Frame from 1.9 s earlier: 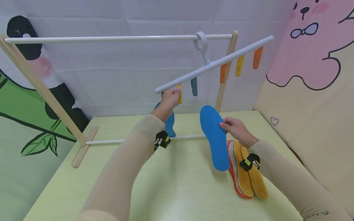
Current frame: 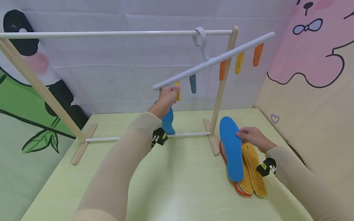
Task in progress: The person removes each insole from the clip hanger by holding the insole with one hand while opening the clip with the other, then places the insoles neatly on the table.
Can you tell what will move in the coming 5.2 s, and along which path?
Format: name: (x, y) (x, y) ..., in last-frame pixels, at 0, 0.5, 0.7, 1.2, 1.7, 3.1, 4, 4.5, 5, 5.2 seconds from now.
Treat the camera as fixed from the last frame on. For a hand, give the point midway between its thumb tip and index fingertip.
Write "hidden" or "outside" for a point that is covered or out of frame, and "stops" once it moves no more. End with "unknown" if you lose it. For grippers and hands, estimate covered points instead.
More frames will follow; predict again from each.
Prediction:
blue insole: (232, 149) (232, 153) (233, 154) (243, 153) (256, 153) (263, 160) (262, 162) stops
left hand: (174, 90) (174, 90) (175, 91) (174, 91) (174, 91) (175, 92) (175, 89) (171, 86) (168, 89) (165, 93)
right hand: (230, 134) (230, 139) (231, 140) (242, 138) (252, 136) (259, 145) unknown

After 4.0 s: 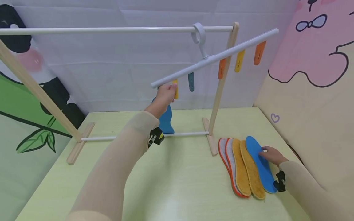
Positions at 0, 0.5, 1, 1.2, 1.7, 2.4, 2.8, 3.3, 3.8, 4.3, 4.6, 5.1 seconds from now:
blue insole: (166, 117) (166, 117) (166, 117) (166, 117) (166, 117) (166, 117) (166, 117) (156, 86) (150, 91) (154, 94) (152, 97) hidden
white hanger with colored clips: (214, 59) (209, 61) (208, 62) (207, 63) (207, 63) (207, 63) (207, 63) (207, 63) (207, 62) (210, 60) (209, 59) hidden
left hand: (172, 88) (168, 84) (165, 87) (162, 92) (154, 92) (159, 85) (156, 84) (158, 82) (154, 77) (156, 80) (156, 80) unknown

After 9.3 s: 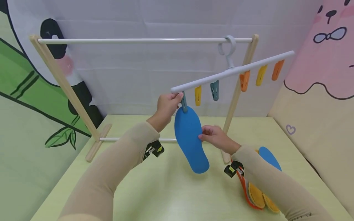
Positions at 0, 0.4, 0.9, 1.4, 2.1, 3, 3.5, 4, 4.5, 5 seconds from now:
blue insole: (190, 139) (192, 140) (194, 141) (199, 143) (207, 145) (217, 146) (235, 148) (254, 151) (263, 151) (273, 161)
white hanger with colored clips: (233, 71) (233, 72) (232, 72) (230, 72) (230, 72) (227, 73) stops
left hand: (178, 95) (177, 94) (176, 94) (175, 96) (175, 97) (173, 99) (170, 96) stops
right hand: (193, 135) (194, 136) (197, 138) (201, 137) (208, 137) (218, 138) (236, 138) (254, 141) (264, 138) (271, 147)

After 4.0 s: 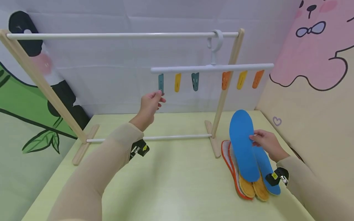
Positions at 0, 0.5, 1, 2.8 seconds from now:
blue insole: (244, 145) (253, 144) (262, 154) hidden
right hand: (244, 135) (253, 132) (259, 140) unknown

